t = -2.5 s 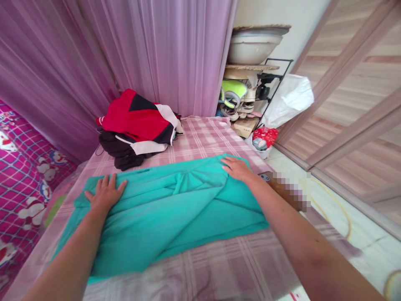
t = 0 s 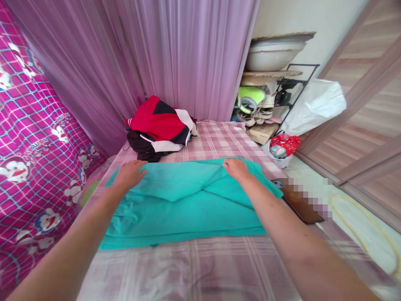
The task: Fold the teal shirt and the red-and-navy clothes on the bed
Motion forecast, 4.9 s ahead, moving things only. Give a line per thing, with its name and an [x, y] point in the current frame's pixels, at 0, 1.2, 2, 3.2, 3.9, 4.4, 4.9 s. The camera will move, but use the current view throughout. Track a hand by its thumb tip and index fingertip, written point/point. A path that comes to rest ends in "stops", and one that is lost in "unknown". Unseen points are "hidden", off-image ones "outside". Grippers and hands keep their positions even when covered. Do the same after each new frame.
teal garment: [188, 201] [185, 201] [178, 200] [182, 198] [186, 195] [180, 194] [178, 192]
right hand: [224, 163]/[224, 165] [222, 171]/[220, 164] [238, 196]/[237, 198] [216, 190]/[218, 193] [216, 191]/[215, 192] [217, 186]/[216, 185] [252, 193]/[255, 196]

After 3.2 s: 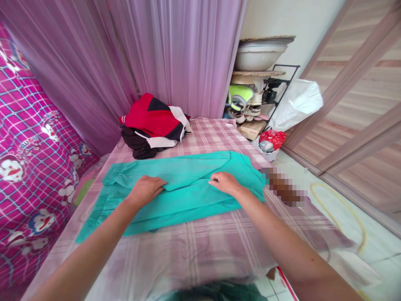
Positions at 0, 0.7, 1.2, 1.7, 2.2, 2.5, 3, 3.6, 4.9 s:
teal garment: [179, 191] [182, 187] [176, 187] [175, 185] [173, 185] [171, 185] [182, 186] [182, 187] [181, 189]
left hand: [163, 189]/[167, 186] [167, 178]/[170, 175] [170, 172]/[171, 170] [190, 203]/[189, 185] [191, 203]/[190, 185] [191, 202]/[190, 184] [191, 199]/[187, 184] [180, 190]/[175, 177] [170, 184]/[163, 176]
right hand: [209, 182]/[212, 185] [210, 183]/[209, 184] [210, 178]/[210, 177] [242, 183]/[245, 186] [196, 189]/[192, 179] [223, 188]/[220, 178] [211, 186]/[206, 175] [197, 194]/[194, 185] [174, 173]/[173, 167]

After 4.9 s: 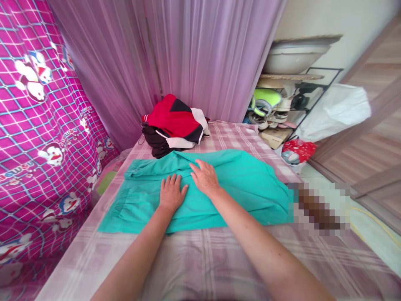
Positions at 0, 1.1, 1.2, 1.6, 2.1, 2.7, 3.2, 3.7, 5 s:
left hand: [186, 186]/[180, 176] [158, 168]/[154, 161] [157, 168]/[156, 162] [148, 178]/[154, 175] [186, 181]/[189, 171] [207, 192]/[209, 184] [193, 184]/[199, 172] [198, 201]/[209, 194] [170, 183]/[164, 178]
right hand: [192, 175]/[190, 168] [206, 164]/[199, 154] [203, 164]/[197, 156] [220, 178]/[213, 179] [228, 150]/[228, 144] [240, 154]/[236, 156] [229, 160]/[229, 158] [251, 169]/[245, 166] [244, 174]/[241, 169]

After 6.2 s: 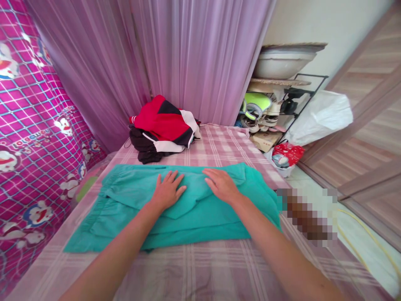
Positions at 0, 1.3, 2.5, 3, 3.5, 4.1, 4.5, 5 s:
teal garment: [185, 205] [191, 205] [195, 204] [195, 205] [188, 206] [179, 206] [187, 206] [185, 206]
left hand: [184, 188]/[183, 176] [159, 180]/[157, 172] [121, 177]/[110, 180] [120, 182]/[110, 181] unknown
right hand: [206, 179]/[199, 172] [225, 173]/[228, 168] [235, 170]/[235, 165] [235, 170]/[235, 165] [235, 169]/[236, 164] [235, 169]/[236, 164] [225, 173]/[226, 175] [226, 175]/[229, 178]

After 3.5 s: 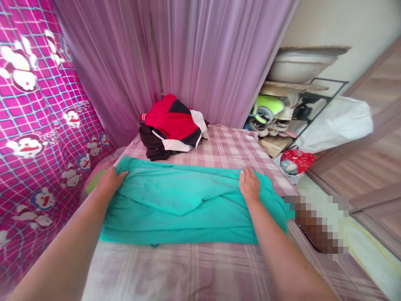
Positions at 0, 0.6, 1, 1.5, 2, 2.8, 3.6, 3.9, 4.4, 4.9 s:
teal garment: [193, 205] [184, 205] [193, 205] [190, 205] [186, 205] [179, 205] [175, 202] stops
right hand: [243, 172]/[244, 168] [243, 172]/[243, 167] [232, 176]/[233, 178] [233, 178]/[236, 180] [201, 176]/[198, 171] [229, 178]/[228, 170] [235, 177]/[232, 172] [231, 175]/[230, 169] [226, 179]/[226, 172] [248, 164]/[250, 164]

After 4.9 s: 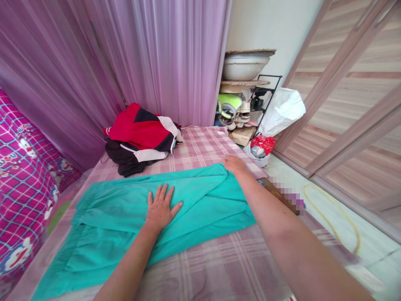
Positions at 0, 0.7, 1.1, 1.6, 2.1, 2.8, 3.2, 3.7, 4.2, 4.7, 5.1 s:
teal garment: [160, 214] [162, 215] [170, 215] [180, 211] [173, 210] [170, 211] [168, 212] [170, 211] [169, 211] [166, 215] [163, 215]
left hand: [180, 202]/[173, 187] [180, 202]/[173, 188] [182, 202]/[174, 187] [136, 200]/[130, 192] [126, 204]/[119, 195] [167, 220]/[164, 205] [164, 220]/[163, 207] [162, 226]/[163, 215] [135, 242]/[137, 225] [152, 253]/[154, 240] [174, 247]/[177, 240]
right hand: [222, 159]/[224, 158] [206, 167]/[204, 159] [197, 184]/[196, 174] [199, 190]/[198, 181] [194, 198]/[192, 187] [211, 196]/[209, 188] [233, 195]/[226, 188] [235, 195]/[228, 191] [234, 195]/[228, 192] [250, 201]/[244, 196] [255, 207]/[252, 202]

